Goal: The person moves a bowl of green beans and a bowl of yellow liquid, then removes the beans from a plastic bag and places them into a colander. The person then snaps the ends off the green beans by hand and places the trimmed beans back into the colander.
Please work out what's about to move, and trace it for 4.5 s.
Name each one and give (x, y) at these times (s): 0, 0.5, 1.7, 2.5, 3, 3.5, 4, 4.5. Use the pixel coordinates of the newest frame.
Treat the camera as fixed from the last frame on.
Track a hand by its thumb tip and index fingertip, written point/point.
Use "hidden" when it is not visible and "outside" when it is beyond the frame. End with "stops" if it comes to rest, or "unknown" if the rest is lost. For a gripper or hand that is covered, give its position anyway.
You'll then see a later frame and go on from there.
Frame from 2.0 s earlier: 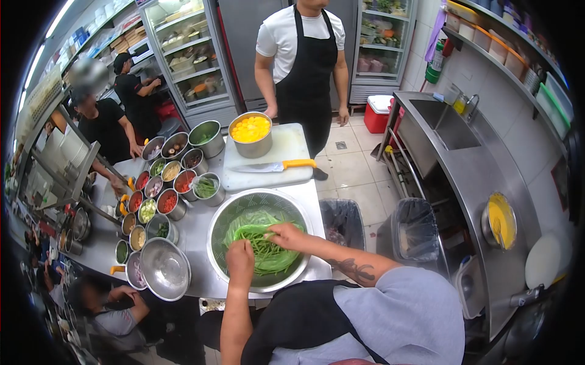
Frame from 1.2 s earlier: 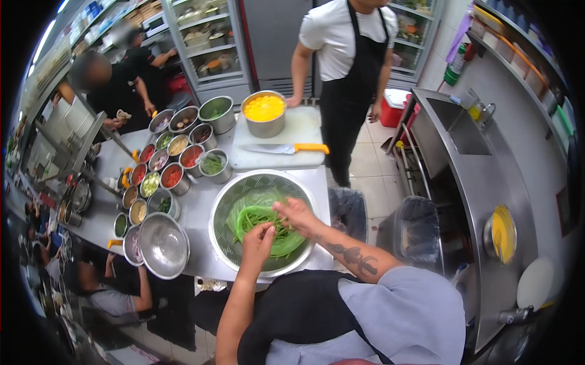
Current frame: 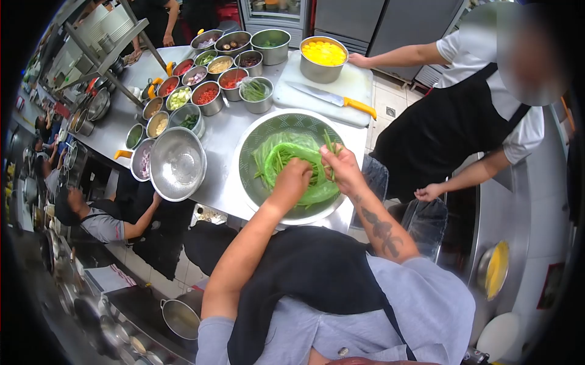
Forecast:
bunch of green beans: (330, 153) (306, 162) (329, 149) (322, 154) (337, 157) (313, 158) (314, 153) (317, 159)
left hand: (310, 173)/(309, 169) (297, 160)/(296, 160) (305, 174)/(306, 168) (302, 173)/(308, 176) (305, 173)/(306, 169) (302, 161)/(303, 154) (297, 168)/(298, 161) (293, 177)/(295, 171)
right hand: (323, 149)/(322, 153) (302, 168)/(299, 163) (324, 136)/(320, 140) (320, 142)/(316, 149) (339, 137)/(336, 144) (302, 159)/(301, 151) (308, 160)/(309, 154) (311, 160)/(311, 154)

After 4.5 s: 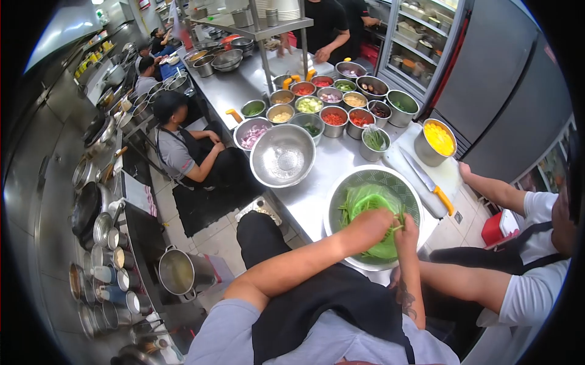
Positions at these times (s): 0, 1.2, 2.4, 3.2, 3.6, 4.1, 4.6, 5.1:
bunch of green beans: (401, 223) (420, 218) (434, 226) (396, 222) (392, 221) (415, 222) stops
left hand: (383, 225)/(387, 221) (386, 222)/(387, 218) (380, 221)/(380, 217) (388, 220)/(388, 217) (378, 214)/(378, 212) (395, 220)/(400, 213) (393, 224)/(394, 223) (392, 224)/(394, 225)
right hand: (397, 221)/(399, 216) (415, 214)/(413, 214) (442, 214)/(434, 219) (389, 222)/(390, 214) (387, 221)/(388, 219) (415, 211)/(412, 213) (411, 210)/(407, 213) (417, 211)/(413, 216)

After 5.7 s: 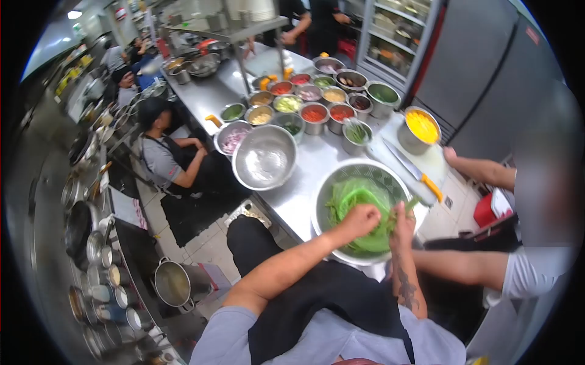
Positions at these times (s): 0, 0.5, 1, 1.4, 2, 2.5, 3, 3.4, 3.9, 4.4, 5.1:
bunch of green beans: (401, 212) (404, 214) (390, 210) (380, 218) (385, 217) (385, 219) (393, 214) (393, 212) (447, 208) (404, 224) (382, 210)
left hand: (379, 216)/(378, 218) (365, 226)/(359, 221) (351, 225)/(352, 224) (366, 219)/(363, 220) (355, 217)/(356, 217) (356, 210)/(354, 211) (373, 219)/(377, 213) (377, 218)/(376, 218) (360, 207)/(362, 204) (372, 220)/(372, 217) (380, 220)/(381, 218)
right hand: (402, 204)/(398, 207) (406, 203)/(402, 210) (378, 211)/(380, 210) (372, 218)/(370, 217) (380, 216)/(381, 213) (381, 219)/(384, 218) (391, 210)/(389, 212) (391, 207)/(389, 210) (451, 198)/(445, 201) (396, 221)/(396, 221) (380, 221)/(382, 213)

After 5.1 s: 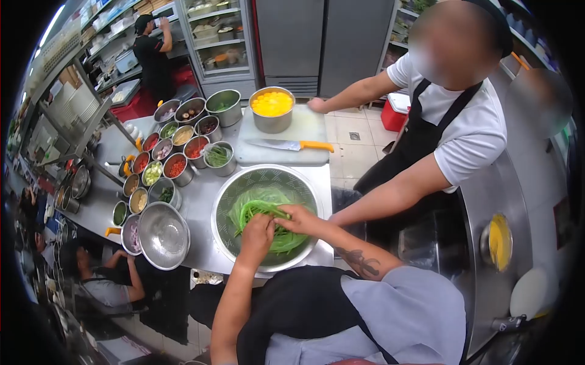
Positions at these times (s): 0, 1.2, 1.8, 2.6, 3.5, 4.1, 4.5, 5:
bunch of green beans: (270, 212) (268, 209) (289, 192) (280, 194) (279, 202) (292, 193) (278, 214) (268, 220)
left hand: (274, 222)/(273, 219) (260, 222)/(261, 218) (269, 221)/(270, 215) (268, 222)/(271, 221) (265, 222)/(267, 220) (272, 229)/(270, 224) (262, 220)/(262, 219) (261, 226)/(261, 222)
right hand: (276, 222)/(273, 213) (274, 218)/(277, 215) (282, 195)/(282, 197) (275, 199)/(273, 198) (273, 206)/(270, 203) (284, 197)/(284, 197) (272, 222)/(270, 215) (268, 227)/(264, 220)

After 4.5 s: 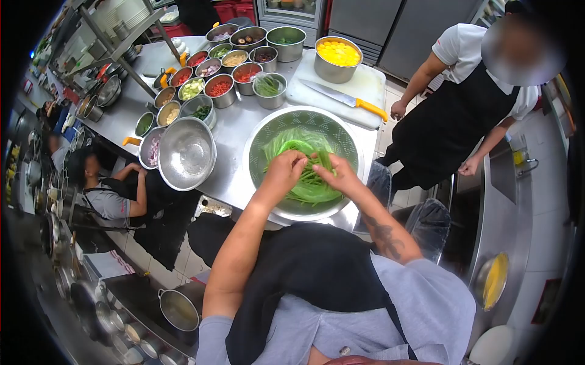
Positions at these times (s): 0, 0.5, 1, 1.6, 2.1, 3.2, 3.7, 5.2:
bunch of green beans: (323, 162) (311, 164) (326, 151) (323, 158) (315, 167) (308, 167) (311, 170) (336, 142)
left hand: (305, 162)/(304, 161) (303, 168)/(304, 163) (301, 165)/(300, 162) (305, 170)/(305, 164) (304, 174)/(302, 171) (288, 170)/(288, 169) (292, 176)/(293, 176) (311, 164)/(312, 155)
right hand: (315, 167)/(314, 159) (307, 172)/(305, 163) (318, 159)/(318, 157) (312, 164)/(313, 162) (308, 175)/(307, 174) (305, 174)/(302, 168) (310, 178)/(307, 173) (333, 134)/(329, 138)

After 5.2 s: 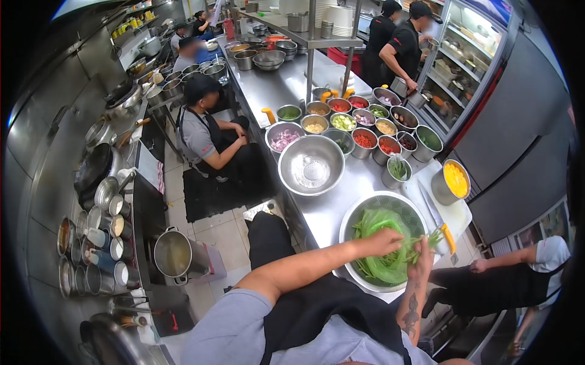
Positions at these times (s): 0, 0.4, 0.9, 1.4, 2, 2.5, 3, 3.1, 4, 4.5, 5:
green plastic bag of beans: (383, 246) (383, 246) (383, 246) (383, 246) (383, 246) (385, 248) (393, 245) (392, 245) (385, 242) (381, 238) (432, 243)
bunch of green beans: (424, 245) (417, 241) (426, 243) (435, 247) (426, 246) (426, 249) (368, 238) (367, 239) (374, 248) stops
left hand: (401, 247)/(404, 242) (396, 248)/(396, 245) (396, 243)/(396, 242) (396, 235)/(398, 238) (397, 238)/(395, 240) (388, 226)/(385, 219) (388, 219)/(385, 223) (386, 218)/(382, 222) (380, 220)/(378, 225) (374, 220)/(373, 204) (323, 208)/(315, 204)
right hand: (427, 238)/(421, 238) (412, 239)/(409, 239) (417, 241)/(414, 244) (428, 242)/(423, 245) (415, 243)/(413, 245) (413, 248)/(411, 249) (363, 251)/(370, 246) (362, 253)/(370, 244) (403, 261)/(414, 241) (402, 242)/(403, 235) (465, 248)/(468, 241)

